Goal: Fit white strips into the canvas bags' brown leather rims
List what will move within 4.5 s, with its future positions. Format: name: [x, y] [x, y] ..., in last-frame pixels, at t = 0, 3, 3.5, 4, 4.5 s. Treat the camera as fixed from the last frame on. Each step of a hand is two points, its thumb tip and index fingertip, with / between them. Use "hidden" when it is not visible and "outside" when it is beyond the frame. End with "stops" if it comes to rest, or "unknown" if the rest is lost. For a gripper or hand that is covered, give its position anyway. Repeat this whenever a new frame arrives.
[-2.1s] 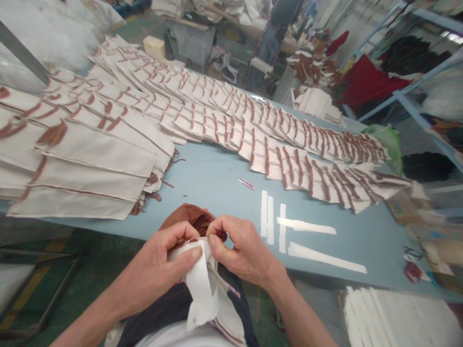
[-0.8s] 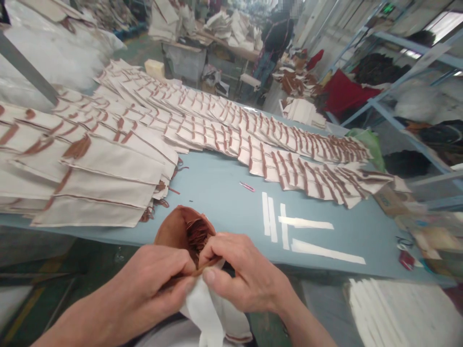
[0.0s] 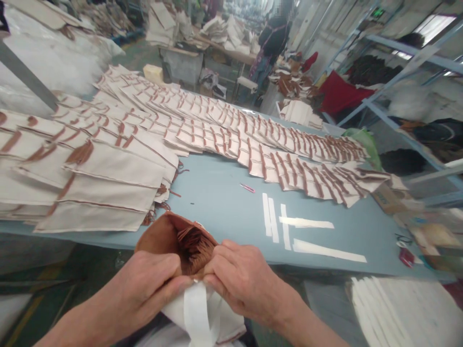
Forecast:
canvas bag with brown leather rim: [105, 196] [105, 196] [106, 208] [143, 239] [206, 244]
left hand: [183, 273]/[167, 295] [19, 247]/[41, 253] [78, 227]/[80, 243] [118, 215]/[127, 214] [182, 228]/[193, 211]

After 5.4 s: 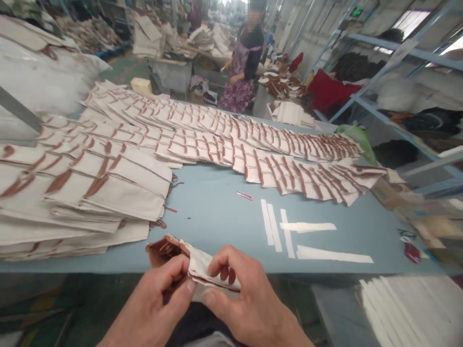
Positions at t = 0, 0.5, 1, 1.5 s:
canvas bag with brown leather rim: [197, 270] [187, 292] [192, 299] [185, 290]
left hand: [196, 276]/[196, 290] [189, 291]/[183, 324] [200, 304]/[183, 333] [191, 270]/[190, 297]
right hand: [202, 292]/[210, 282] [191, 291]/[206, 300] [205, 308]/[214, 316] [197, 293]/[204, 295]

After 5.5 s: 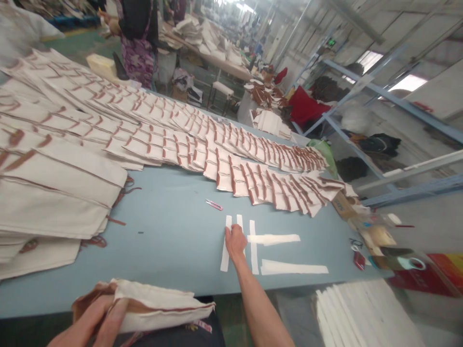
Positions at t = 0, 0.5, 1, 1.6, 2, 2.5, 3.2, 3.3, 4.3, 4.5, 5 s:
canvas bag with brown leather rim: hidden hidden [111, 325] outside outside outside [106, 346] [107, 345] [109, 318] [114, 317] [113, 327]
white strip: [226, 246] [214, 233] [205, 307] [174, 319] [158, 331] [124, 313] [136, 304] [141, 303] [127, 306] [128, 305] [126, 311]
right hand: [226, 228]/[231, 226] [214, 226]/[212, 231] [200, 281]/[196, 289] [184, 269]/[164, 307] [149, 329]/[163, 316] [141, 320]/[139, 277] [140, 299]/[145, 312] [147, 294]/[149, 311] [134, 297]/[136, 320] [138, 294]/[142, 315] [138, 295]/[141, 317]

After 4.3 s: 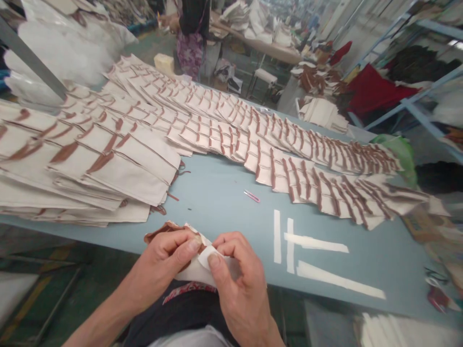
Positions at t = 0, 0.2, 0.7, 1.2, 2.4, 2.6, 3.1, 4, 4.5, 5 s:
canvas bag with brown leather rim: [194, 262] [196, 263] [196, 270] [194, 267] [195, 259] [194, 263] [201, 268] [197, 274] [202, 273] [202, 266]
white strip: [207, 257] [206, 257] [205, 261] [207, 255] [200, 249] [201, 264] [214, 265] [199, 300] [192, 297] [202, 294]
left hand: [202, 240]/[189, 267] [202, 241]/[183, 269] [190, 236]/[196, 268] [196, 243]/[200, 265] [191, 256]/[192, 271] [188, 258]/[192, 274] [200, 248]/[200, 265] [186, 257]/[201, 268] [188, 265]/[210, 264] [192, 258]/[198, 266]
right hand: [212, 252]/[213, 270] [212, 251]/[215, 269] [211, 252]/[213, 269] [211, 248]/[212, 264] [198, 248]/[207, 258] [190, 249]/[206, 260] [227, 225]/[222, 242] [205, 262]/[214, 269] [198, 265]/[209, 268] [215, 265]/[220, 270]

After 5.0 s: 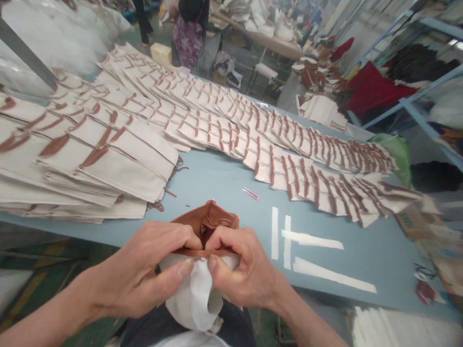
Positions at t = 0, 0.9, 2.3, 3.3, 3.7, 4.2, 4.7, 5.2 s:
canvas bag with brown leather rim: [201, 265] [216, 258] [208, 295] outside hidden outside outside [205, 336]
white strip: [200, 294] [201, 299] outside hidden hidden outside [127, 340] [154, 279]
left hand: [190, 256]/[196, 265] [214, 252]/[191, 269] [213, 306]/[169, 324] [128, 334]/[142, 330] unknown
right hand: [214, 264]/[219, 269] [217, 265]/[218, 274] [225, 332]/[224, 320] outside [213, 275]/[238, 303] [269, 266]/[269, 291] [237, 301]/[240, 342] [234, 299]/[239, 331]

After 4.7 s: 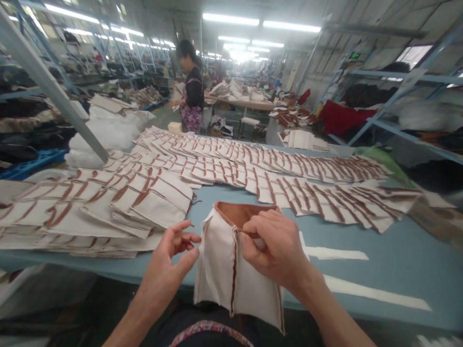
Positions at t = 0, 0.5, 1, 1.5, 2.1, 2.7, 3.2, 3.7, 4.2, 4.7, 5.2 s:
canvas bag with brown leather rim: [237, 265] [236, 278] [237, 269] [211, 292] [212, 317] [203, 325] [201, 306] [207, 296] [207, 307] [212, 312] [210, 306]
white strip: [203, 246] [202, 247] [192, 266] [151, 327] hidden hidden hidden hidden hidden hidden hidden
left hand: [198, 244]/[190, 226] [209, 248]/[205, 235] [175, 287]/[174, 255] [206, 262]/[222, 263] [211, 272]/[211, 282] [210, 284]/[201, 300] [205, 269]/[197, 283] [200, 263]/[202, 280] [208, 277]/[196, 295] [216, 279]/[203, 299] [216, 285]/[197, 302]
right hand: [245, 229]/[250, 246] [246, 235]/[251, 251] [250, 241]/[254, 253] [231, 254]/[236, 269] [223, 264]/[232, 273] [213, 286]/[220, 285] [211, 270]/[217, 275] [213, 260]/[211, 268] [216, 280]/[217, 288] [228, 279]/[228, 292] [234, 276]/[229, 289]

